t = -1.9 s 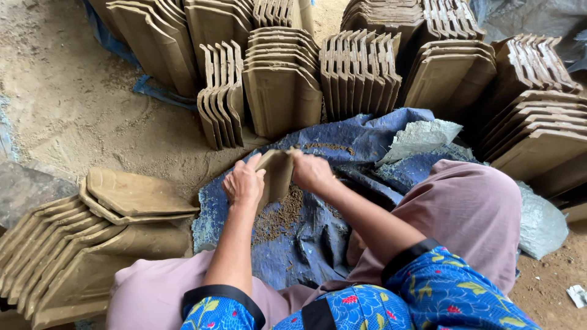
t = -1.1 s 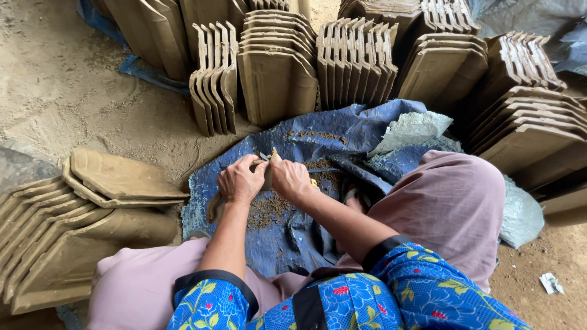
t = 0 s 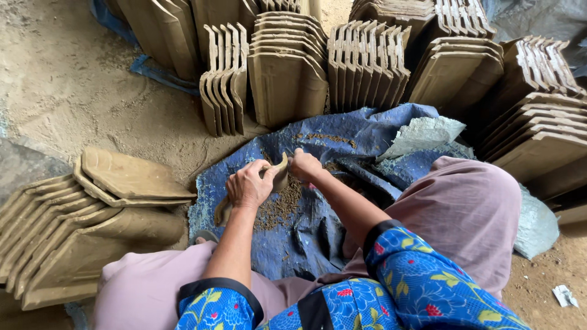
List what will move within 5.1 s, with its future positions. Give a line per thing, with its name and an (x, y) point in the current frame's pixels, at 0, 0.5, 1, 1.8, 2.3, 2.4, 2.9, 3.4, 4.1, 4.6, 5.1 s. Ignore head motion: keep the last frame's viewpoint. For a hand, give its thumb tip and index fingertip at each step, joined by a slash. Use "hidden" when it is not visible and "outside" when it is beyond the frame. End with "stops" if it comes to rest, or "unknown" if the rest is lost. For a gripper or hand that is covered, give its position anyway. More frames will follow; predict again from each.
brown clay roof tile: (261, 182) (263, 182) (264, 179) (247, 180) (252, 180) (252, 179) (257, 181) (256, 181) (256, 178) (253, 179) (262, 182)
small knife with yellow handle: (295, 158) (283, 169) (279, 171) (286, 172) (290, 172) (297, 178) (309, 176) (280, 174) (308, 176) (279, 177) (312, 192)
left hand: (274, 167)/(269, 169) (273, 159)/(267, 162) (272, 160)/(266, 163) (220, 177)/(237, 169) (202, 179)/(222, 173) (203, 178)/(223, 171) (202, 177)/(220, 171) (203, 179)/(222, 169) (204, 176)/(221, 169) (209, 173)/(218, 167) (219, 171)/(228, 169)
right hand: (286, 160)/(295, 161) (281, 169)/(281, 188) (274, 167)/(277, 183) (284, 174)/(284, 176) (295, 180)/(293, 180) (303, 181)/(300, 182) (310, 177)/(310, 179) (283, 178)/(280, 180) (305, 173)/(305, 177) (277, 178)/(275, 181) (308, 195)/(310, 199)

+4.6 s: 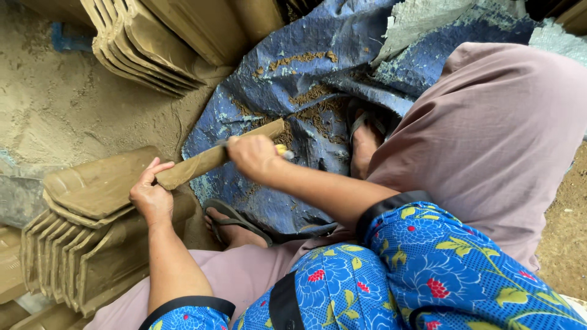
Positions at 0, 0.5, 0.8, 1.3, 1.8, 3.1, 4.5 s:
brown clay roof tile: (218, 157) (225, 161) (219, 173) (228, 166) (222, 150) (224, 147) (211, 153)
small knife with yellow handle: (244, 147) (303, 131) (319, 132) (264, 113) (220, 143) (262, 97) (256, 107)
left hand: (165, 172)/(169, 164) (170, 170)/(177, 166) (150, 178)/(126, 161) (203, 178)/(196, 162) (204, 185)/(204, 166) (208, 183)/(206, 162) (178, 163)/(171, 159)
right hand: (241, 150)/(241, 152) (299, 137)/(303, 139) (303, 126)/(307, 132) (271, 115)/(272, 117) (236, 149)/(231, 148) (263, 101)/(260, 117) (265, 108)/(263, 109)

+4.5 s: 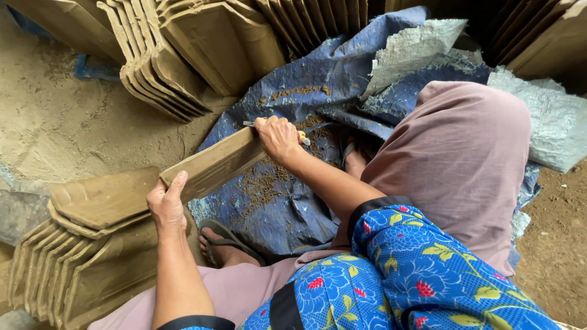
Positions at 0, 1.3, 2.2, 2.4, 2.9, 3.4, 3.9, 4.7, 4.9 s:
brown clay roof tile: (218, 165) (213, 167) (210, 192) (212, 194) (209, 200) (201, 201) (198, 209) (225, 157) (224, 158)
small knife with yellow handle: (260, 126) (269, 130) (257, 151) (260, 154) hidden hidden hidden (238, 77) (225, 98)
left hand: (188, 172)/(181, 168) (173, 180)/(165, 177) (159, 211)/(158, 223) (162, 217)/(163, 228) (164, 223)/(156, 217) (238, 183)/(230, 172) (228, 186)/(228, 184) (212, 171)/(199, 159) (216, 169)/(202, 157)
right hand: (269, 128)/(267, 129) (274, 136)/(270, 135) (259, 159)/(260, 159) (263, 164)/(263, 163) (264, 165)/(267, 165) (268, 165)/(270, 169) (272, 175)/(276, 176) (231, 86)/(242, 88) (218, 104)/(232, 113)

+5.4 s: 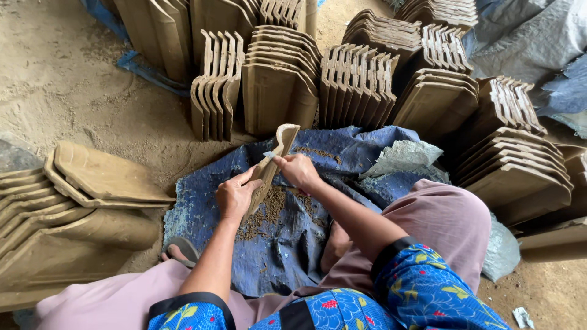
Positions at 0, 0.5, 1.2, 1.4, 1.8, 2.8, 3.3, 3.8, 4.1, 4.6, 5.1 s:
brown clay roof tile: (266, 174) (265, 173) (278, 161) (273, 166) (252, 193) (243, 170) (259, 169) (266, 163) (260, 158) (250, 181) (182, 147)
small knife with yellow handle: (275, 158) (278, 148) (292, 146) (296, 146) (284, 147) (283, 147) (282, 148) (287, 132) (270, 140) (236, 156) (191, 177)
left hand: (259, 181)/(253, 168) (255, 182)/(251, 169) (270, 186)/(267, 171) (264, 194)/(256, 175) (201, 165)/(197, 168) (214, 157)/(223, 150) (245, 164)/(237, 153) (256, 172)/(248, 158) (245, 159)/(241, 155) (244, 178)/(235, 159) (163, 142)/(153, 146)
right hand: (273, 155)/(275, 168) (285, 156)/(285, 152) (312, 141)/(311, 144) (288, 154)/(289, 143) (275, 155)/(282, 157) (267, 154)/(266, 157) (289, 158)/(288, 156) (292, 139)/(291, 141) (258, 178)/(263, 180) (264, 164)/(264, 156) (191, 189)/(200, 179)

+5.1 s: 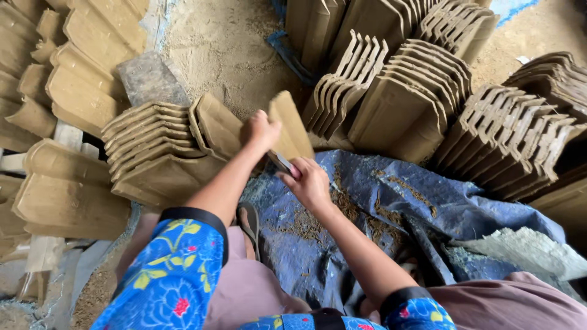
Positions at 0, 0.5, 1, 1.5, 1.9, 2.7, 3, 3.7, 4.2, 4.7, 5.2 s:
brown clay roof tile: (288, 133) (232, 125) stops
brown clay roof tile: (323, 82) (323, 82) (323, 82) (323, 82) (315, 77) (334, 167) (353, 190) (376, 208) (381, 206) (396, 205) (388, 207)
small knife with yellow handle: (283, 165) (235, 151) (281, 142) (348, 78) (331, 75) (375, 134) (398, 168) (422, 201) (396, 204) (427, 193) (440, 183)
left hand: (275, 124)/(266, 123) (221, 120)/(209, 121) (272, 75)/(264, 64) (345, 53)/(357, 48) (319, 65)/(330, 51) (335, 146)/(333, 137) (361, 167)/(362, 160) (385, 213)/(400, 189) (383, 207)/(394, 185) (393, 220)/(409, 192) (412, 234)/(409, 184)
right hand: (280, 175)/(290, 170) (241, 155)/(243, 155) (279, 145)/(281, 142) (341, 75)/(342, 72) (318, 82)/(330, 77) (375, 141)/(381, 143) (399, 175)/(401, 182) (422, 218)/(422, 213) (400, 220)/(399, 216) (428, 208)/(425, 205) (431, 188)/(426, 192)

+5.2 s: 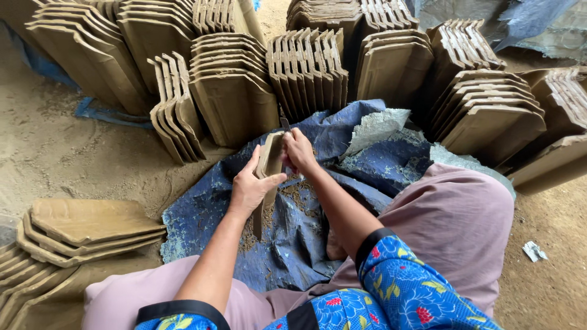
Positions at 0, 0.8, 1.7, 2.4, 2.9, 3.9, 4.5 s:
brown clay roof tile: (269, 172) (255, 177) (258, 180) (263, 178) (260, 174) (252, 186) (249, 191)
small knife with yellow handle: (286, 128) (252, 154) (247, 172) (253, 177) (292, 141) (292, 170) (271, 173)
left hand: (285, 176)/(260, 145) (250, 172)/(219, 145) (254, 181)/(227, 145) (262, 181)/(236, 143) (253, 171)/(228, 135) (264, 174)/(253, 169) (261, 182)/(244, 179)
right hand: (283, 136)/(285, 142) (253, 152)/(255, 171) (248, 174)/(265, 183) (253, 179)/(269, 191) (291, 150)/(292, 153) (289, 176)/(296, 178) (279, 180)/(275, 179)

